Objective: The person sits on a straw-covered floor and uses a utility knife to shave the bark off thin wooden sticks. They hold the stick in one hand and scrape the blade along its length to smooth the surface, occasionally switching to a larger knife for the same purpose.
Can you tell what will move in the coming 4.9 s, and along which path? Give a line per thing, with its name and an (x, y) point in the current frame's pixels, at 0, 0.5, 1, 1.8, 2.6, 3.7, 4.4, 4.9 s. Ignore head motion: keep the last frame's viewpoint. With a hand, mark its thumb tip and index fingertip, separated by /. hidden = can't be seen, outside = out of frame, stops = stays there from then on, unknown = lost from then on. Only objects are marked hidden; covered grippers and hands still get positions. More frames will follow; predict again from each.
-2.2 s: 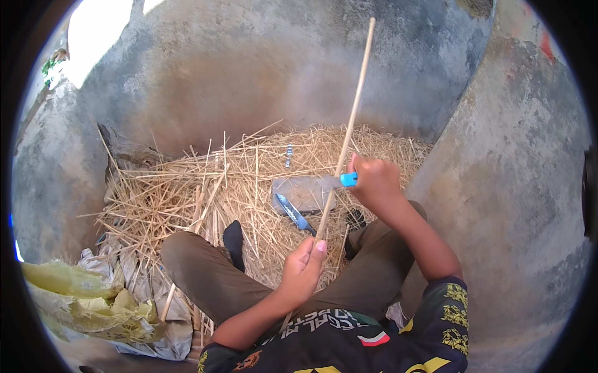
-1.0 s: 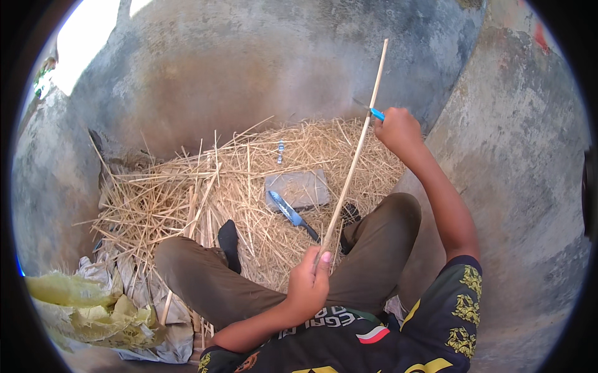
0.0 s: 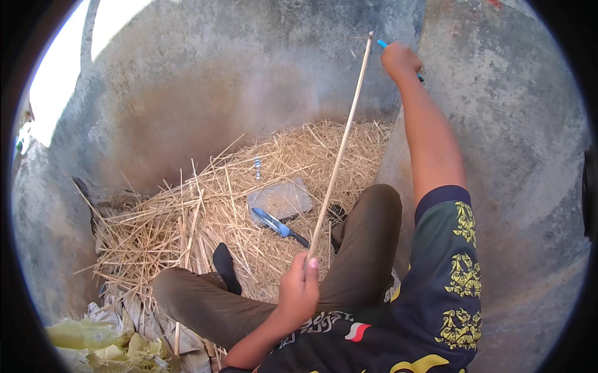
long thin wooden stick: (334, 177) (279, 174) (250, 157) (301, 165) (320, 167) (337, 174) (307, 187) (327, 187)
blue utility knife: (385, 46) (294, 176) (271, 159) (314, 179) (374, 54) (378, 67) (322, 145) (352, 101)
left hand: (314, 261)/(314, 259) (276, 242)/(285, 254) (260, 243)/(272, 255) (293, 249)/(302, 260) (306, 251)/(312, 259) (309, 267)/(312, 272) (288, 281)/(298, 296) (301, 289)/(305, 307)
right hand: (387, 53)/(390, 54) (295, 167)/(304, 172) (269, 133)/(283, 143) (315, 168)/(322, 169) (369, 56)/(381, 68) (383, 70)/(386, 72) (315, 144)/(323, 152) (350, 106)/(356, 111)

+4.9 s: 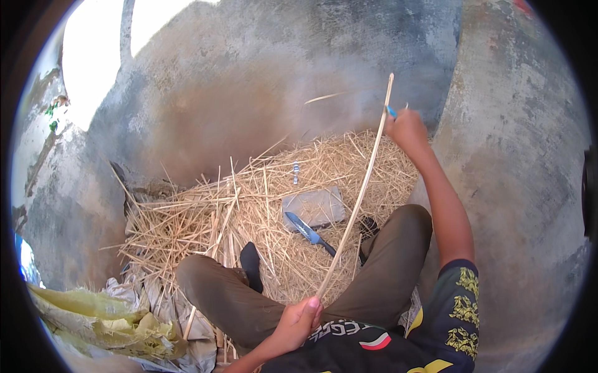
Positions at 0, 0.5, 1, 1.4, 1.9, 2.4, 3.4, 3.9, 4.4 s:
long thin wooden stick: (359, 201) (244, 224) (209, 225) (210, 198) (236, 163) (244, 158) (194, 204) (260, 218) (269, 224)
blue utility knife: (392, 114) (347, 184) (320, 260) (320, 260) (320, 260) (320, 260) (311, 253) (324, 185) (306, 221)
large black-handled knife: (311, 234) (311, 234) (311, 234) (309, 233) (321, 231) (373, 186) (316, 216) stops
left hand: (316, 299)/(317, 316) (225, 256)/(223, 264) (211, 227)/(203, 228) (221, 202)/(209, 204) (227, 163)/(221, 157) (242, 157)/(232, 146) (197, 210)/(184, 217) (250, 250)/(261, 246) (283, 243)/(279, 232)
right hand: (390, 119)/(397, 124) (353, 195)/(357, 193) (318, 244)/(322, 240) (329, 249)/(332, 241) (338, 244)/(343, 241) (343, 181)/(340, 190) (319, 263)/(321, 261) (330, 190)/(335, 196) (314, 229)/(312, 225)

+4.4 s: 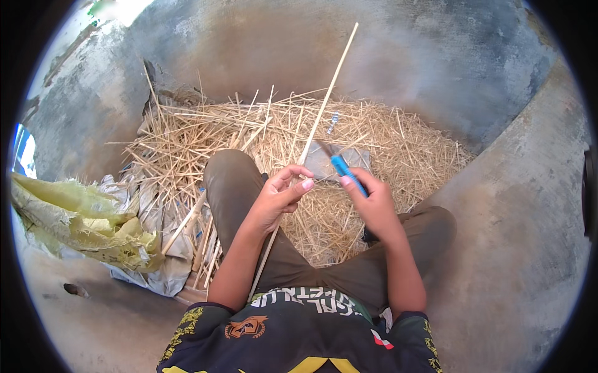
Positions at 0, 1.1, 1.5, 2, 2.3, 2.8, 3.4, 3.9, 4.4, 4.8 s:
long thin wooden stick: (303, 159) (299, 153) (290, 161) (306, 165) (308, 165) (302, 159) (311, 156) (314, 154) (312, 159) (314, 159)
blue utility knife: (344, 170) (362, 184) (381, 179) (344, 194) (340, 197) (336, 192) (332, 196) (340, 190) (330, 197) (330, 198)
left hand: (311, 184)/(309, 171) (299, 182)/(303, 195) (301, 183)/(301, 186) (321, 200)/(320, 197) (320, 196)/(320, 196) (311, 192)/(309, 193) (323, 205)/(318, 196) (323, 207)/(322, 199) (313, 191)/(317, 202) (313, 191)/(318, 201)
right hand: (347, 181)/(345, 177) (367, 204)/(370, 179) (386, 195)/(390, 173) (356, 210)/(353, 187) (351, 213)/(352, 192) (349, 212)/(350, 193) (348, 211)/(351, 192) (349, 206)/(358, 194) (340, 211)/(352, 194) (339, 212)/(351, 197)

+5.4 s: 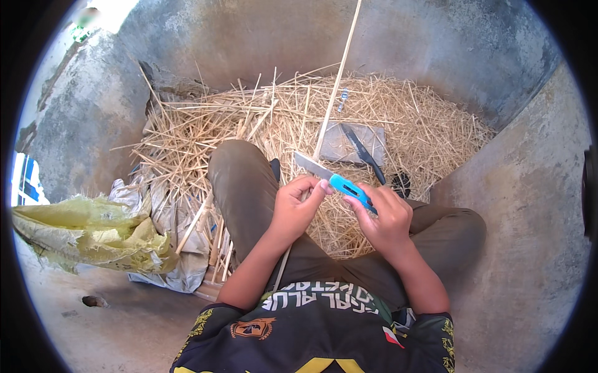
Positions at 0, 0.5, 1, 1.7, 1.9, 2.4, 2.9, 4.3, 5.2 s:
long thin wooden stick: (320, 144) (323, 146) (323, 146) (318, 146) (318, 146) (320, 146) (319, 146) (372, 164) (332, 149)
blue utility knife: (344, 186) (377, 164) (378, 171) (374, 176) (374, 174) (368, 173) (374, 171) (414, 103) (363, 90)
left hand: (325, 185)/(327, 191) (329, 187)/(331, 193) (328, 185)/(328, 190) (324, 180)/(307, 180) (324, 181)/(309, 181) (325, 181)/(309, 181) (323, 181)/(308, 180) (348, 207)/(354, 208) (302, 209)/(318, 223)
right hand: (355, 200)/(365, 187) (381, 178)/(376, 169) (381, 176)/(374, 197) (378, 187)/(360, 186) (379, 179)/(366, 172) (377, 186)/(368, 169) (379, 193)/(377, 159) (422, 113)/(423, 117) (362, 101)/(363, 101)

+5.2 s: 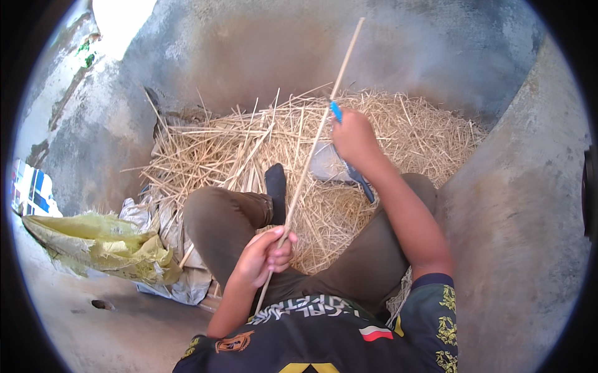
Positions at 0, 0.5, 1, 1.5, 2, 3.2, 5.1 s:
long thin wooden stick: (305, 173) (278, 158) (316, 127) (308, 135) (322, 143) (313, 172) (302, 177)
blue utility knife: (336, 112) (317, 127) (329, 134) (324, 139) (357, 98) (350, 126) (339, 112)
left hand: (279, 227)/(293, 240) (269, 210)/(278, 214) (317, 152)/(316, 153) (310, 165)/(305, 165) (317, 187)/(312, 186) (286, 229)/(295, 235) (288, 228)/(288, 229)
right hand: (335, 123)/(338, 123) (318, 132)/(318, 121) (325, 126)/(335, 137) (322, 120)/(332, 138) (361, 97)/(363, 106) (346, 120)/(350, 132) (340, 116)/(346, 123)

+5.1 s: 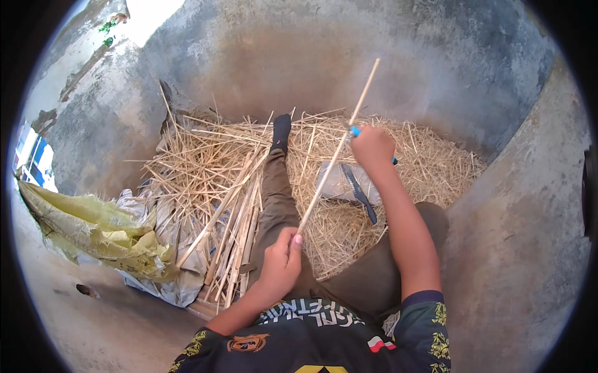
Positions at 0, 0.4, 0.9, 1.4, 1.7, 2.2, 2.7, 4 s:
long thin wooden stick: (320, 189) (315, 201) (317, 193) (322, 205) (301, 185) (286, 176) (297, 177) (268, 159)
blue utility knife: (357, 132) (358, 133) (383, 118) (394, 120) (325, 157) (293, 183) (324, 153) (353, 142)
left hand: (301, 238)/(300, 238) (291, 244)/(289, 244) (283, 255)/(278, 250) (279, 266)/(276, 266) (280, 231)/(283, 231) (282, 211)/(277, 209) (292, 217)/(286, 211) (264, 200)/(272, 196)
right hand: (357, 137)/(362, 144) (355, 136)/(359, 143) (378, 121)/(379, 129) (387, 124)/(390, 134) (327, 158)/(333, 164) (299, 169)/(306, 183) (330, 147)/(336, 161) (331, 141)/(332, 149)

